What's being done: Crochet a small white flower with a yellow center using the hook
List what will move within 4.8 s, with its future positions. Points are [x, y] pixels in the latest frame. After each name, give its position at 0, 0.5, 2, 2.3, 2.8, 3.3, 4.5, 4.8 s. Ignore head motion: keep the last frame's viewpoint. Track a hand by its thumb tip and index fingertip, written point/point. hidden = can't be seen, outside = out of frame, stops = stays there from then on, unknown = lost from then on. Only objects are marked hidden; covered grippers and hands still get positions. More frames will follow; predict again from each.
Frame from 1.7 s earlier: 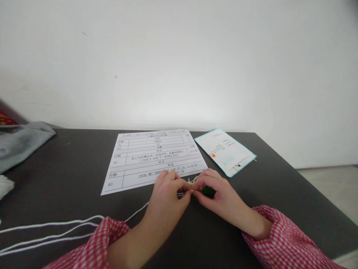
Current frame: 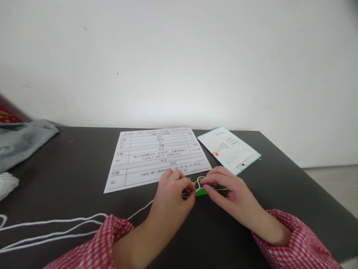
white and yellow crochet flower: [198, 184] [197, 185] [194, 196] [195, 198] [197, 199] [197, 199] [200, 201] [206, 191]
left hand: [190, 190]/[195, 195] [187, 192]/[193, 197] [189, 221]/[197, 224] [193, 214]/[202, 215] [195, 216]/[204, 218] [194, 216]/[205, 218] [196, 215]/[204, 218] [203, 196]/[210, 197]
right hand: [205, 184]/[201, 188] [201, 191]/[200, 197] [202, 203]/[204, 212] [201, 205]/[206, 214] [204, 208]/[206, 215] [205, 202]/[208, 212] [205, 205]/[207, 212] [210, 194]/[211, 201]

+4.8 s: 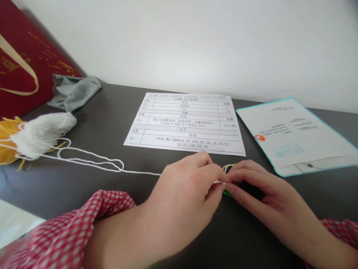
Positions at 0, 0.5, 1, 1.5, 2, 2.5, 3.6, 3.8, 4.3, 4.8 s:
white and yellow crochet flower: [223, 178] [226, 170] [225, 168] [225, 170] [221, 170] [221, 171] [222, 173] stops
left hand: [217, 182]/[227, 186] [220, 175]/[227, 178] [219, 175]/[226, 179] [213, 176]/[217, 181] [214, 177]/[218, 182] [213, 179]/[219, 185] [210, 175]/[217, 180] [210, 176]/[218, 180] [212, 179]/[218, 184] [211, 179]/[221, 181]
right hand: [228, 183]/[227, 192] [229, 173]/[228, 187] [228, 173]/[229, 187] [234, 171]/[230, 175] [225, 178]/[223, 185] [226, 179]/[226, 188] [231, 177]/[228, 183] [229, 176]/[227, 181] [228, 178]/[230, 187] [233, 180]/[233, 186]

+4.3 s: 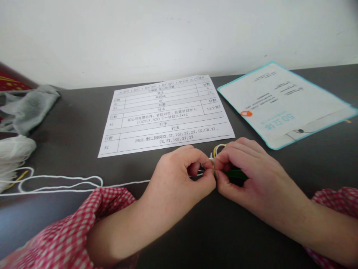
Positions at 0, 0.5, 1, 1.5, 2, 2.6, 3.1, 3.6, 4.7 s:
left hand: [203, 173]/[211, 177] [203, 173]/[213, 173] [205, 174]/[209, 178] [203, 176]/[205, 185] [200, 172]/[206, 182] [200, 171]/[207, 182] [203, 174]/[206, 185] [199, 172]/[207, 181] [203, 175]/[211, 184]
right hand: [220, 167]/[223, 177] [225, 167]/[226, 176] [224, 169]/[226, 178] [222, 169]/[226, 182] [223, 170]/[224, 182] [223, 169]/[221, 179] [224, 171]/[227, 184] [227, 169]/[220, 174] [230, 169]/[229, 179]

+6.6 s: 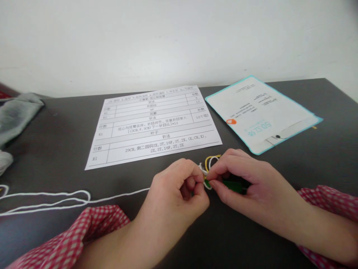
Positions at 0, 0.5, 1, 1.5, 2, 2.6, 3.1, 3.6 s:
left hand: [195, 189]/[201, 194] [197, 189]/[205, 195] [197, 190]/[202, 193] [198, 188]/[203, 193] [195, 184]/[203, 189] [201, 185]/[206, 191] [192, 185]/[198, 193] [195, 185]/[198, 188]
right hand: [217, 180]/[211, 188] [219, 183]/[217, 194] [219, 187]/[213, 191] [214, 177]/[212, 188] [215, 176]/[215, 190] [211, 175]/[216, 188] [211, 173]/[208, 181] [209, 177]/[209, 186]

